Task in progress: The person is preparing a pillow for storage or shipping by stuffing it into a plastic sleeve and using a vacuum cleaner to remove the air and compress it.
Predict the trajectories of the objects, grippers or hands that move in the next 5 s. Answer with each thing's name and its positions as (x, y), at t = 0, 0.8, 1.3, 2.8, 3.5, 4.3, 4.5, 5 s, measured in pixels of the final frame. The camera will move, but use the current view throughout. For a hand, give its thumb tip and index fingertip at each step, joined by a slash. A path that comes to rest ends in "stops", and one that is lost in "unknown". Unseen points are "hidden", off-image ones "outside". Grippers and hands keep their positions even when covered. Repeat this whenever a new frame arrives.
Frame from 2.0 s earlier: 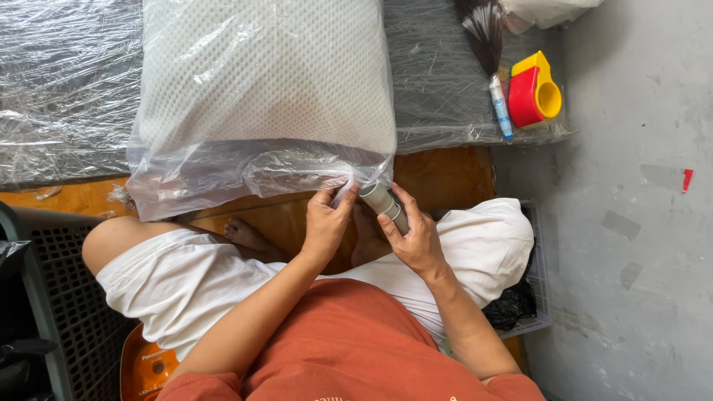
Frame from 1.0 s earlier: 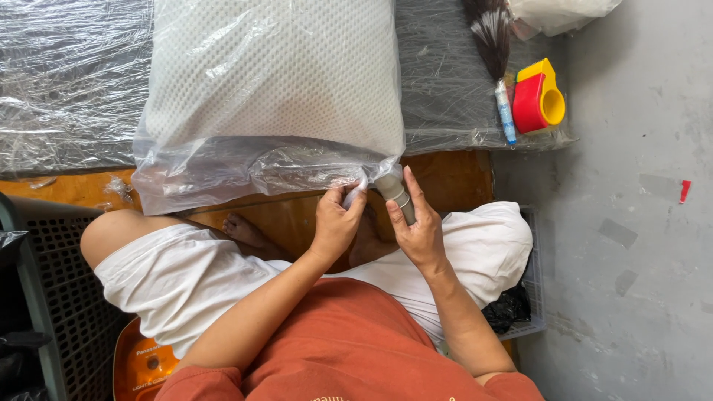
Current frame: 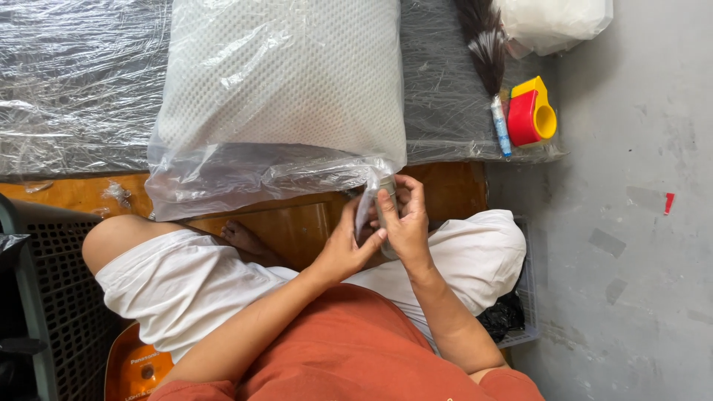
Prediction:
white pillow in clear plastic sleeve: (284, 69) (288, 65) (284, 60) (288, 50) (296, 22) outside stops
gray vacuum hose nozzle: (385, 209) (372, 217) (364, 214) (363, 201) (371, 195) stops
left hand: (382, 229)/(362, 195) (369, 220)/(379, 221) (366, 212)/(372, 235) (348, 208)/(372, 228) (355, 200)/(380, 224) (305, 175)/(314, 185) (319, 185)/(326, 199) (259, 212)/(256, 210)
right hand: (381, 192)/(393, 176) (395, 174)/(393, 171) (379, 173)/(385, 161) (363, 166)/(355, 160) (359, 170)/(358, 167) (355, 176)/(352, 160) (351, 175)/(349, 167) (354, 149)/(357, 161)

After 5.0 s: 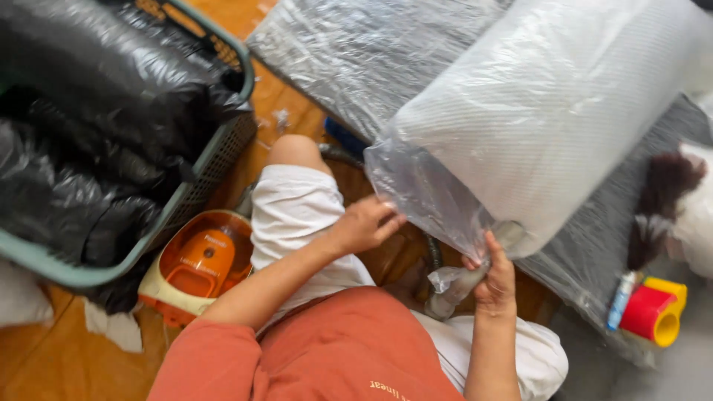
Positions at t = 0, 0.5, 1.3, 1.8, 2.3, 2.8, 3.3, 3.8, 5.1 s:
white pillow in clear plastic sleeve: (546, 117) (526, 117) (480, 149) (485, 147) (543, 112) (531, 112) (543, 123) (559, 120) (548, 114)
gray vacuum hose nozzle: (474, 271) (478, 264) (460, 259) (468, 260) (472, 270) (468, 271) (483, 275) (484, 272) (478, 266)
left hand: (401, 219)/(395, 215) (279, 161)/(305, 165) (186, 274)/(174, 288) (215, 301)/(193, 321) (220, 241)/(204, 260) (419, 119)/(389, 110) (488, 123)/(490, 86) (567, 117)/(561, 67) (552, 118)/(544, 72)
right hand: (491, 232)/(485, 241) (494, 225)/(488, 217) (478, 224)/(472, 212) (482, 223)/(476, 212) (484, 226)/(484, 237) (465, 234)/(465, 240) (476, 240)/(477, 247) (479, 240)/(478, 248) (472, 236)/(469, 243)

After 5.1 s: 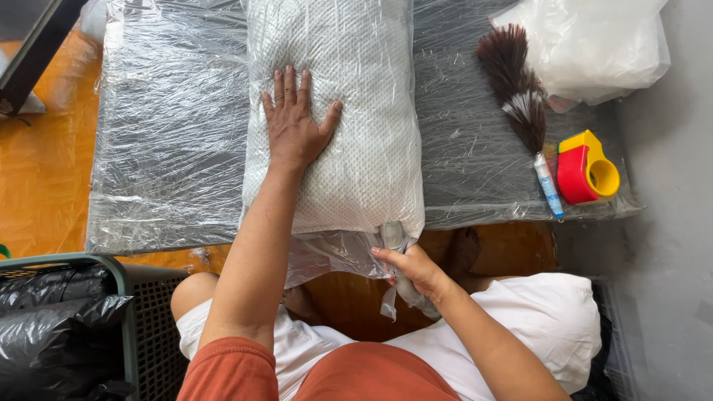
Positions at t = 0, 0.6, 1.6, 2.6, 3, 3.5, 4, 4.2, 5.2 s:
white pillow in clear plastic sleeve: (332, 106) (333, 120) (333, 115) (333, 114) (333, 112) (331, 109) (332, 116) (329, 124) (335, 114)
left hand: (340, 104)/(303, 73) (341, 112)/(306, 80) (340, 113)/(305, 83) (339, 115)/(305, 85) (339, 115)/(305, 86) (339, 115)/(306, 89) (287, 138)/(258, 148) (291, 140)/(258, 149) (382, 93)/(353, 55)
right hand: (375, 251)/(381, 257) (375, 258)/(381, 263) (372, 259)/(377, 266) (368, 258)/(374, 268) (369, 258)/(374, 268) (365, 257)/(376, 268) (365, 258)/(375, 263) (368, 259)/(380, 264) (373, 265)/(377, 274)

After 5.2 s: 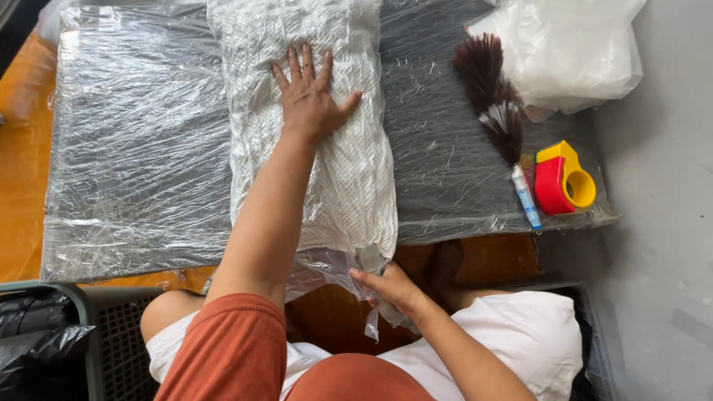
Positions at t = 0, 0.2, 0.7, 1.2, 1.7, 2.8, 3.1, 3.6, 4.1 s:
white pillow in clear plastic sleeve: (310, 117) (309, 120) (312, 141) stops

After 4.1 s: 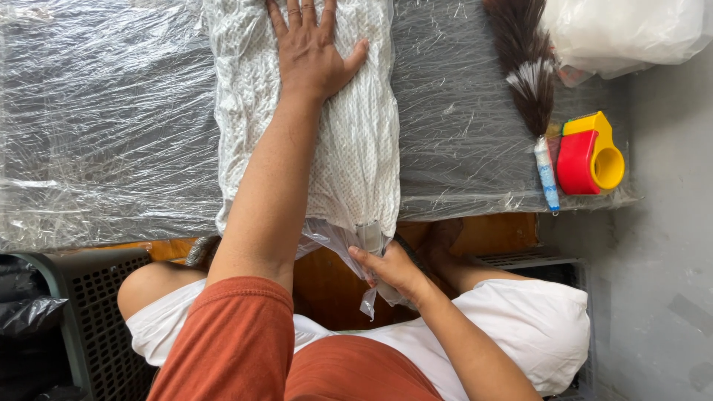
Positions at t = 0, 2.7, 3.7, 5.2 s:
white pillow in clear plastic sleeve: (306, 92) (294, 78) (312, 90) (306, 95)

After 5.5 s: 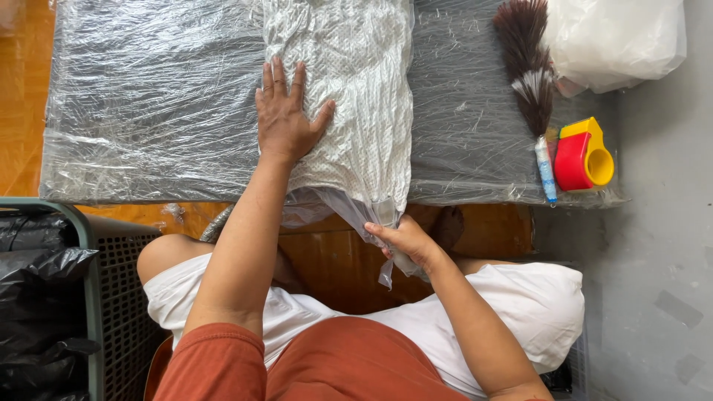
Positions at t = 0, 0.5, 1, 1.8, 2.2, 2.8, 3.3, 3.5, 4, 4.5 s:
white pillow in clear plastic sleeve: (339, 78) (339, 76) (340, 77) (342, 83) (341, 75) (344, 85) (342, 100) (338, 94) stops
left hand: (333, 102)/(299, 62) (334, 101)/(300, 63) (333, 101)/(300, 63) (318, 92)/(286, 59) (288, 89)/(265, 106) (301, 97)/(265, 96) (288, 208)/(255, 199) (293, 209)/(284, 213) (285, 209)/(289, 209) (293, 209)/(292, 220)
right hand: (368, 227)/(370, 229) (368, 228)/(368, 229) (368, 229)/(369, 230) (372, 229)/(377, 234) (370, 228)/(382, 234) stops

